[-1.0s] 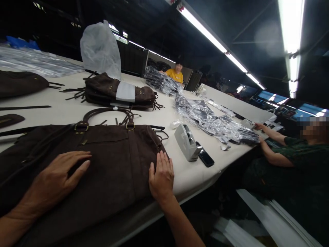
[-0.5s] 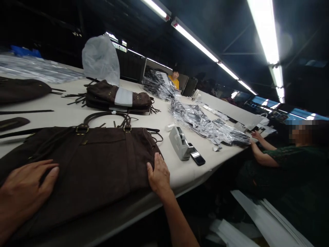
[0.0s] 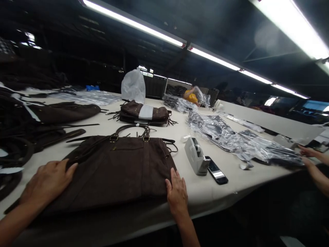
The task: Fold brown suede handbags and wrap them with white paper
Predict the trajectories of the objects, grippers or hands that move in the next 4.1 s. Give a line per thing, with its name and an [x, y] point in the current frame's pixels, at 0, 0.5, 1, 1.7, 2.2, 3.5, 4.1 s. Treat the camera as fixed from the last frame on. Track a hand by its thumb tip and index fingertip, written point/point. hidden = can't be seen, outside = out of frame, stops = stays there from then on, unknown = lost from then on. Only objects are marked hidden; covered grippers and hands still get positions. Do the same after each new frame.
brown suede handbag: [117, 173] [118, 172] [116, 176] [110, 181] [115, 181] [97, 180] [102, 178]
left hand: [76, 161]/[69, 161] [83, 158]/[84, 162] [73, 156]/[76, 162] [78, 162]/[85, 156] [78, 161]/[84, 157] [30, 189]/[46, 196] [30, 193]/[48, 194]
right hand: [167, 180]/[171, 169] [166, 180]/[170, 168] [164, 174]/[155, 174] [81, 149]/[83, 145] [95, 143]/[95, 146] [71, 144]/[90, 147] [65, 153]/[82, 155]

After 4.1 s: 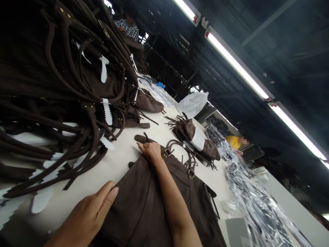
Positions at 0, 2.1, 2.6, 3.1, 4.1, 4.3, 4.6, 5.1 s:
brown suede handbag: [157, 208] [180, 193] [175, 201] [191, 214] [194, 224] [197, 222] [204, 228] [193, 213]
left hand: [116, 188]/[118, 191] [192, 178]/[192, 172] [194, 189]/[196, 178] [193, 222]/[205, 229] [224, 235]/[211, 213] [222, 233]/[212, 214] [228, 230]/[217, 212] [217, 233]/[208, 221]

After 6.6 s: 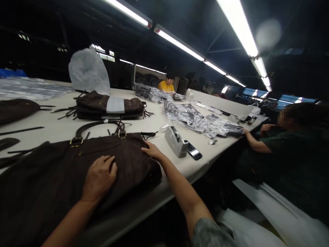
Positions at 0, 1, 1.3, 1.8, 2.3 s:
right hand: [141, 150]/[141, 141] [153, 178]/[146, 166] [150, 178]/[143, 175] [135, 166]/[136, 153] [133, 170]/[129, 159]

